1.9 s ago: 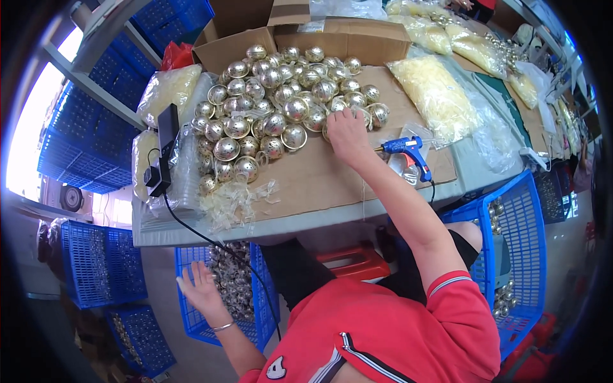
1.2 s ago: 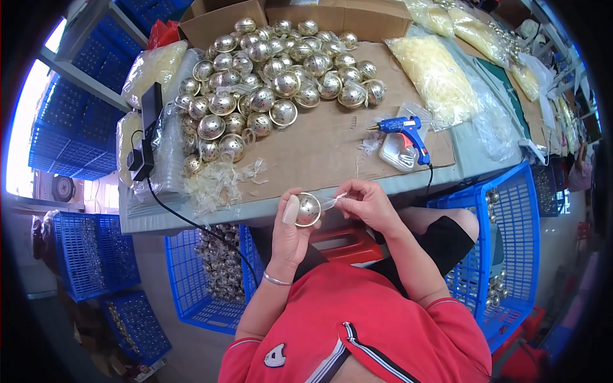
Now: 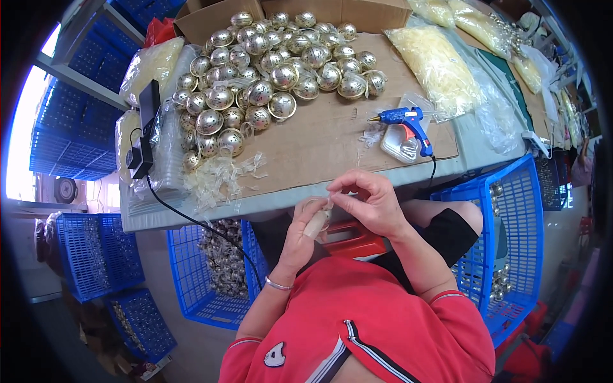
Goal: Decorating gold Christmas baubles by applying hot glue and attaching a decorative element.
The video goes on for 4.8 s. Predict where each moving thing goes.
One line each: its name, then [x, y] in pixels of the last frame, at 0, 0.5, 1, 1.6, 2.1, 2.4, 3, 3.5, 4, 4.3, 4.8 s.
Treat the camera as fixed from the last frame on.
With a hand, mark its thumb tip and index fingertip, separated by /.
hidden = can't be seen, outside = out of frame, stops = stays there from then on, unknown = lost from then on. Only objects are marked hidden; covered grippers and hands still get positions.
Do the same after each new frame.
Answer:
gold bauble with ribbon loop: [315, 216] [321, 215] [304, 211] [292, 203] [293, 202] [293, 203] [274, 205] [264, 221] [262, 226] [264, 217] [258, 224]
blue hot glue gun: [405, 119] [405, 119] [405, 119] [403, 172] [349, 205] [348, 205] [395, 148] [411, 116] stops
left hand: [319, 217]/[324, 197] [311, 209]/[299, 182] [313, 207]/[279, 174] [258, 194]/[269, 169] [261, 192]/[269, 168] [260, 193]/[271, 168] [235, 199]/[245, 174] [227, 219]/[236, 194] [226, 224]/[236, 198] [229, 216]/[237, 191] [224, 222]/[232, 196]
right hand: [336, 198]/[332, 190] [335, 212]/[336, 202] [422, 140]/[433, 129] [388, 197]/[383, 173] [344, 227]/[345, 223] [343, 226]/[344, 221] [398, 172]/[392, 160] [362, 137]/[366, 133] [268, 155]/[275, 149] [280, 152]/[285, 153] [272, 156]/[278, 154]

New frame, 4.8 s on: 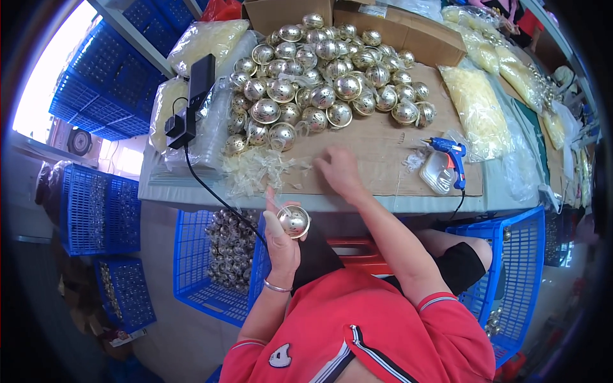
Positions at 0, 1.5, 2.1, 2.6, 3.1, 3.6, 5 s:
gold bauble with ribbon loop: [292, 222] [325, 219] [201, 236] hidden hidden hidden hidden
gold bauble with ribbon loop: [322, 96] [322, 96] [332, 89] [324, 126] [353, 223] [358, 229] [363, 227]
sheer cream ribbon bow: [314, 163] [330, 213] hidden hidden hidden hidden hidden
left hand: [261, 212]/[269, 189] [317, 205]/[310, 182] [172, 252]/[185, 246] [286, 183]/[300, 169] [358, 224]/[359, 213] [345, 218]/[352, 212] [353, 219]/[342, 189]
right hand: [316, 160]/[322, 158] [339, 212]/[341, 213] [327, 106]/[327, 81] [327, 146]/[326, 124] [378, 198]/[375, 187] [385, 202]/[379, 197] [373, 226]/[372, 223]

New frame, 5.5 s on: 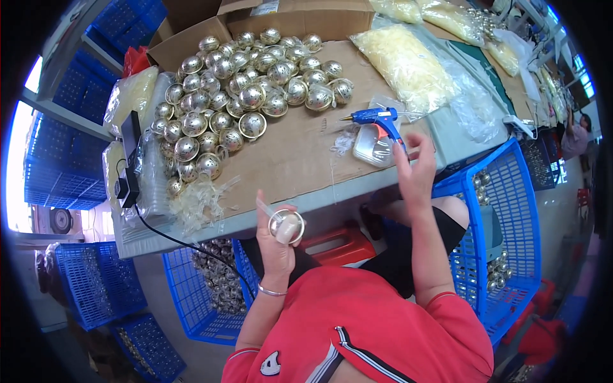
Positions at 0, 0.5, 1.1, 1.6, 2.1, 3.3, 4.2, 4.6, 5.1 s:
gold bauble with ribbon loop: [285, 226] [268, 223] [267, 220] [270, 216] [241, 228] [226, 245] [260, 215] [277, 211] [284, 213]
blue hot glue gun: [379, 119] [384, 159] [323, 216] [323, 211] [380, 127] [383, 118] stops
sheer cream ribbon bow: hidden hidden hidden hidden hidden [255, 191] [275, 216] [284, 205] [293, 208]
left hand: [292, 218]/[259, 192] [237, 220]/[244, 192] [238, 216]/[242, 190] [238, 212]/[242, 186] [204, 232]/[210, 203] [193, 250]/[197, 223] [232, 216]/[235, 187] [269, 208]/[258, 178] [281, 203]/[258, 179]
right hand: [398, 147]/[409, 137] [382, 190]/[377, 163] [323, 237]/[324, 234] [322, 234]/[322, 228] [389, 144]/[388, 142] [280, 176]/[280, 167] [282, 213]/[286, 209] [289, 204]/[297, 203] [294, 201]/[299, 200]

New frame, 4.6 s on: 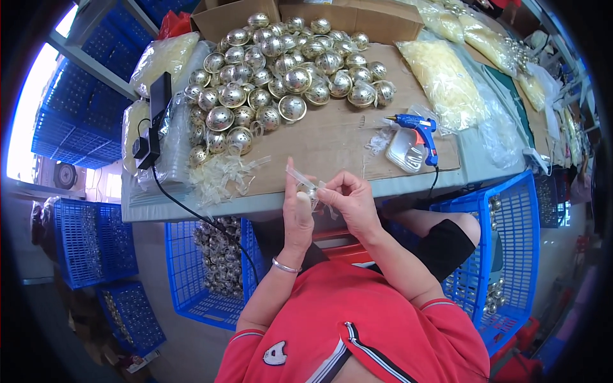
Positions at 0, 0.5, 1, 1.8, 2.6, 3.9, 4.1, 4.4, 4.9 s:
gold bauble with ribbon loop: [306, 197] [311, 201] [300, 210] hidden hidden hidden hidden hidden hidden
gold bauble with ribbon loop: [292, 107] [292, 107] [292, 107] [294, 118] [316, 204] [315, 210] [327, 215] [326, 218] [328, 210]
sheer cream ribbon bow: [314, 192] [321, 197] [308, 207] hidden hidden hidden hidden hidden hidden
left hand: [300, 193]/[289, 162] [308, 191]/[289, 163] [286, 197]/[278, 175] [198, 222]/[205, 205] [304, 195]/[309, 184] [323, 216]/[329, 199] [327, 218]/[318, 184] [316, 214]/[307, 185] [326, 198]/[305, 174]
right hand: [319, 193]/[327, 193] [323, 190]/[328, 191] [316, 196]/[321, 198] [296, 132]/[294, 104] [354, 183]/[350, 177] [344, 209]/[349, 205] [341, 211]/[345, 209] [336, 218]/[339, 213] [338, 217]/[337, 205]

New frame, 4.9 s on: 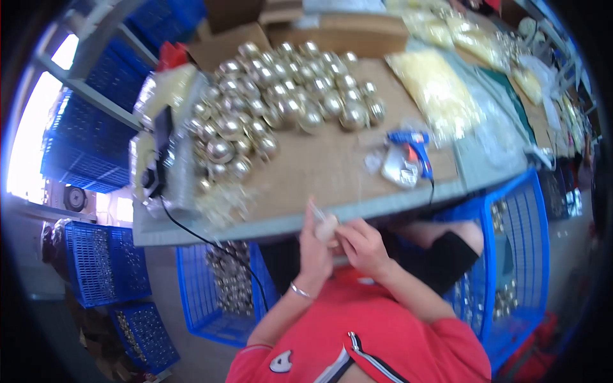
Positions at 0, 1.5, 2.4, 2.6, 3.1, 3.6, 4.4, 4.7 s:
gold bauble with ribbon loop: [330, 233] [300, 226] [277, 227] [268, 236] [259, 250] [258, 250] [255, 258] [256, 255]
blue hot glue gun: [410, 142] [350, 228] [401, 163] [410, 145] stops
sheer cream ribbon bow: hidden hidden hidden hidden hidden hidden [258, 208] [274, 214]
left hand: [329, 221]/[309, 199] [271, 217]/[279, 191] [239, 225]/[251, 196] [231, 235]/[242, 207] [227, 250]/[236, 223] [228, 248]/[236, 223] [225, 257]/[236, 231] [229, 255]/[239, 230]
right hand: [340, 239]/[337, 228] [346, 249]/[346, 242] [409, 181]/[405, 178] [421, 156]/[429, 152] [275, 185]/[277, 179] [332, 187]/[334, 176] [265, 215]/[264, 210] [282, 210]/[279, 205]

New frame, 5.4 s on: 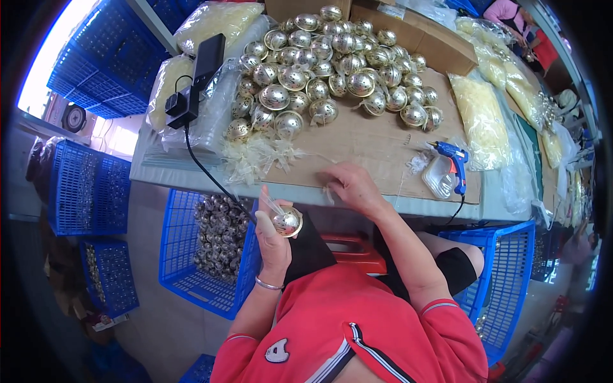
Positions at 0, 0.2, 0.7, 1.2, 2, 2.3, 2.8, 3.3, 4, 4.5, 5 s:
gold bauble with ribbon loop: [284, 221] [286, 222] [302, 212] [336, 203] [338, 213] [337, 217] [243, 224] hidden hidden hidden hidden
sheer cream ribbon bow: [328, 190] [329, 197] [344, 206] [349, 221] [344, 210] [342, 210] [246, 219] hidden hidden hidden hidden
left hand: [255, 211]/[265, 186] [255, 213]/[262, 186] [275, 201]/[283, 178] [317, 202]/[319, 166] [332, 193]/[326, 171] [328, 194]/[328, 174] [199, 219]/[228, 191] [168, 240]/[179, 229] [192, 211]/[201, 195] [297, 130]/[290, 109] [322, 123]/[330, 110]
right hand: [331, 182]/[324, 172] [334, 192]/[321, 185] [349, 210]/[347, 206] [350, 222]/[350, 218] [356, 210]/[356, 210] [354, 213]/[355, 213] [349, 182]/[351, 181] [378, 124]/[381, 122] [536, 128]/[536, 128] [537, 159]/[542, 156] [481, 195]/[485, 193]

